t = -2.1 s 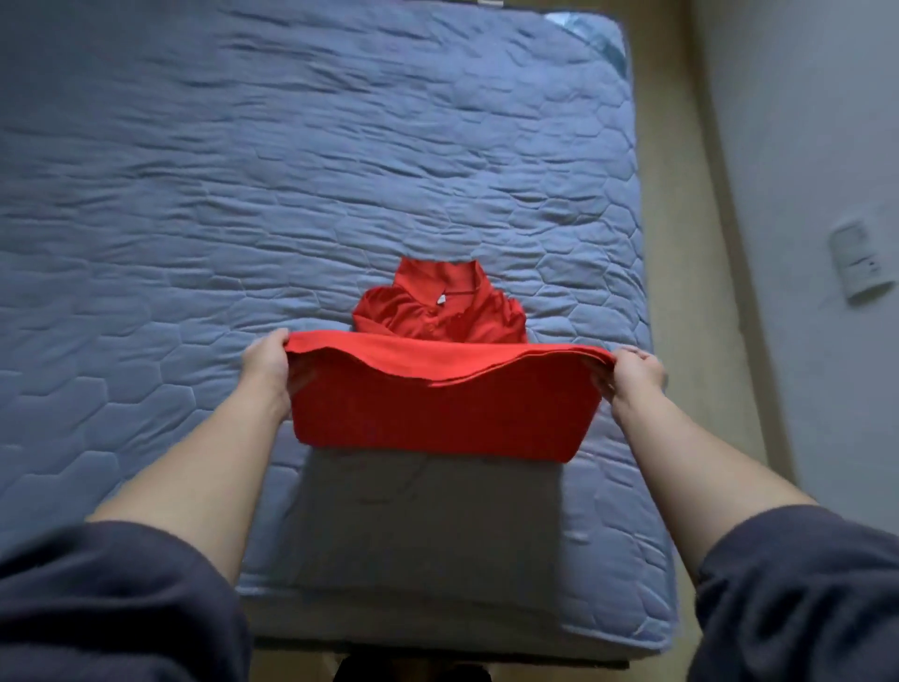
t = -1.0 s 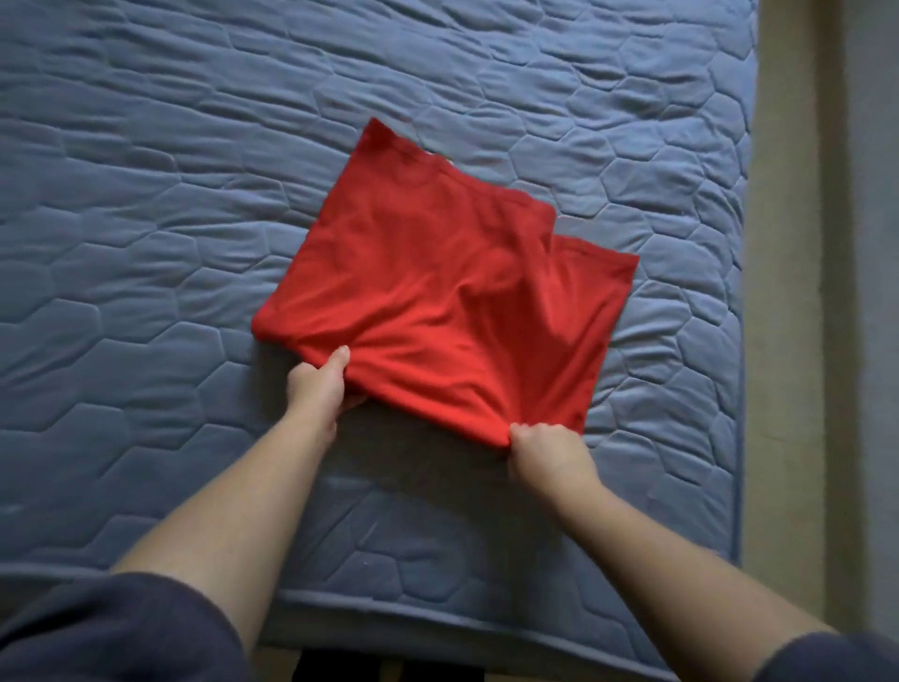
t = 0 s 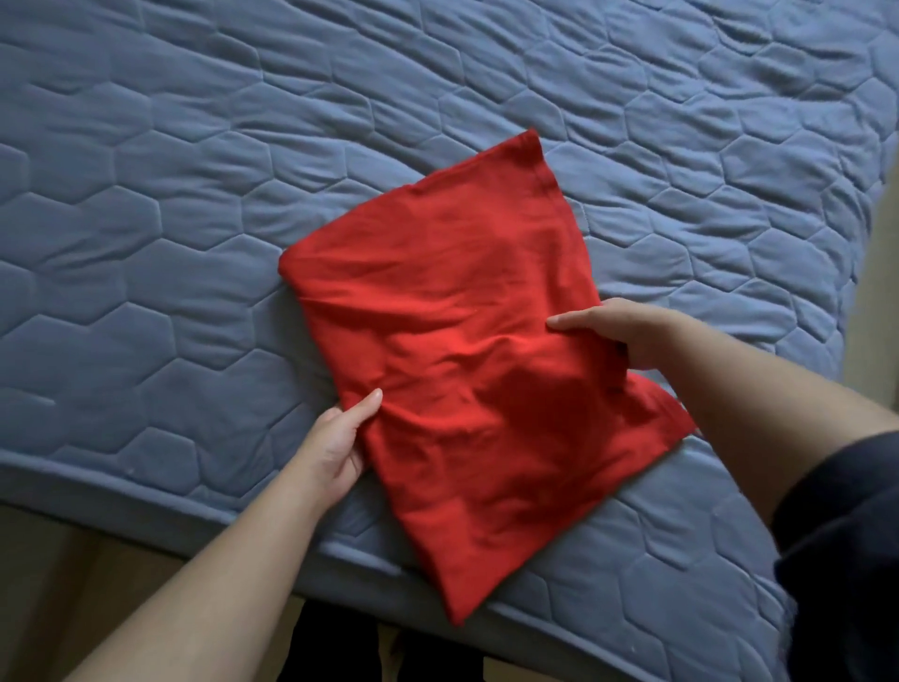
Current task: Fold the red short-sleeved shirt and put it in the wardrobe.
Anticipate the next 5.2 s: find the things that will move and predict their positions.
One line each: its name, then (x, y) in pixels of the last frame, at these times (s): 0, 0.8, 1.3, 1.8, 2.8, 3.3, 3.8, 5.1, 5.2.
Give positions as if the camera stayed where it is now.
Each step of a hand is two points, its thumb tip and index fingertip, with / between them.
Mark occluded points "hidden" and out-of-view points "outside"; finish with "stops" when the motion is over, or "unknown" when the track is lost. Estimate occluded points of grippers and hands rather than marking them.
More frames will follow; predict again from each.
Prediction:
red short-sleeved shirt: (471, 366) (585, 49) (489, 338) (490, 328) (461, 316) hidden hidden hidden hidden
left hand: (388, 397)/(397, 392) (336, 49)/(337, 76) (356, 282)/(339, 297) (393, 224)/(362, 227) (377, 336)/(371, 317) unknown
right hand: (542, 329)/(554, 335) (712, 230)/(732, 193) (603, 385)/(611, 391) (625, 321)/(643, 322) (552, 269)/(549, 258) unknown

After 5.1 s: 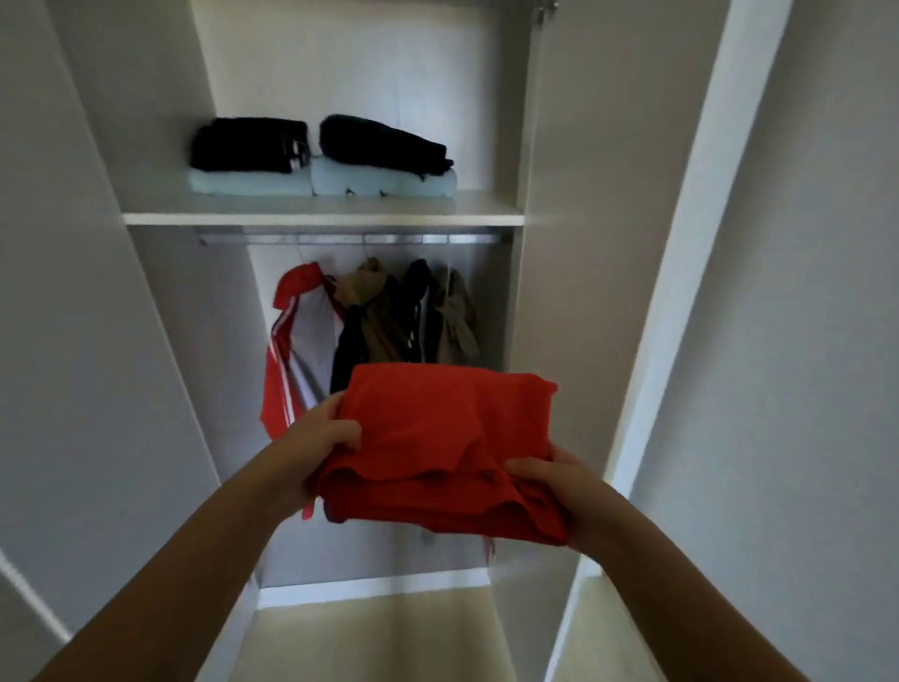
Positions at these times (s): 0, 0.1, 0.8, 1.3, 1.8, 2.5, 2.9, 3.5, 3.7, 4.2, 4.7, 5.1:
red short-sleeved shirt: (442, 447) (390, 382) (295, 169) (301, 196) (286, 193) (289, 199) (274, 206) (260, 204) (245, 199) (225, 194) (224, 192) (210, 187)
left hand: (361, 446)/(381, 402) (314, 379)/(322, 338) (242, 166)/(250, 146) (270, 183)/(277, 177) (254, 189)/(264, 188) (280, 172)/(291, 173) (268, 169)/(268, 180) (253, 189)/(260, 189) (231, 187)/(232, 183) (210, 183)/(211, 185) (208, 177)/(209, 180) (130, 222)/(133, 205)
right hand: (493, 469)/(493, 437) (440, 394)/(438, 367) (322, 170)/(336, 163) (314, 189)/(317, 177) (300, 193)/(306, 193) (292, 189)/(303, 188) (333, 179)/(321, 167) (265, 198)/(272, 182) (242, 197)/(257, 184) (229, 187)/(242, 181) (234, 183)/(245, 178) (186, 210)/(183, 188)

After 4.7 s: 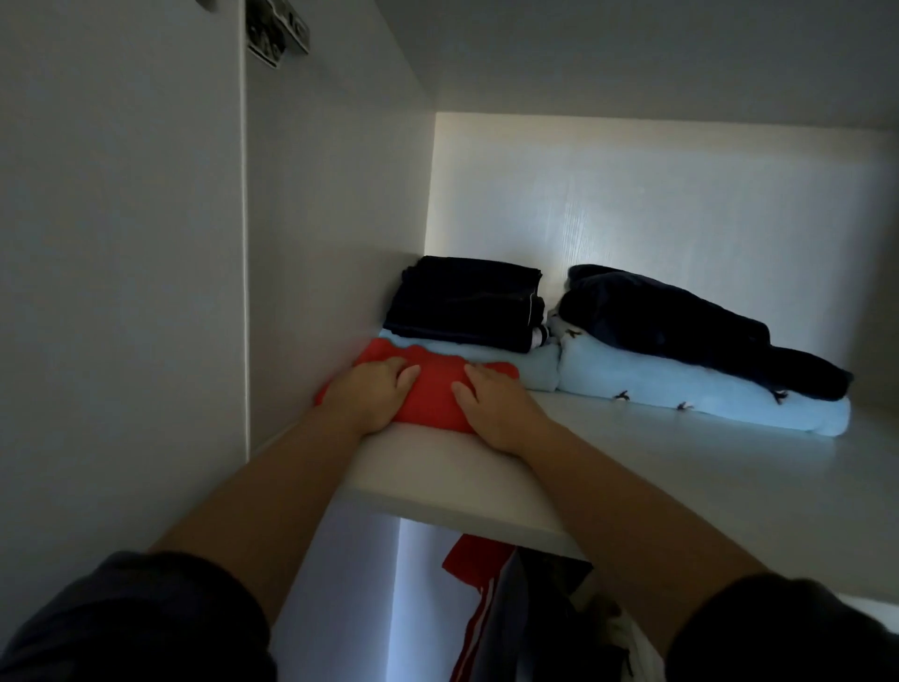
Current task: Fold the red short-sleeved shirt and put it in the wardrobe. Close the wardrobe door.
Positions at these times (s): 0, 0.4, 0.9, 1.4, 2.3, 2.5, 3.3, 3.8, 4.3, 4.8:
white wardrobe door with black knob: (119, 330) (119, 330) (119, 330) outside (443, 596) (456, 555) (543, 678) stops
left hand: (414, 364)/(409, 362) (246, 561)/(271, 506) unknown
right hand: (455, 381)/(466, 365) (392, 544)/(394, 460) unknown

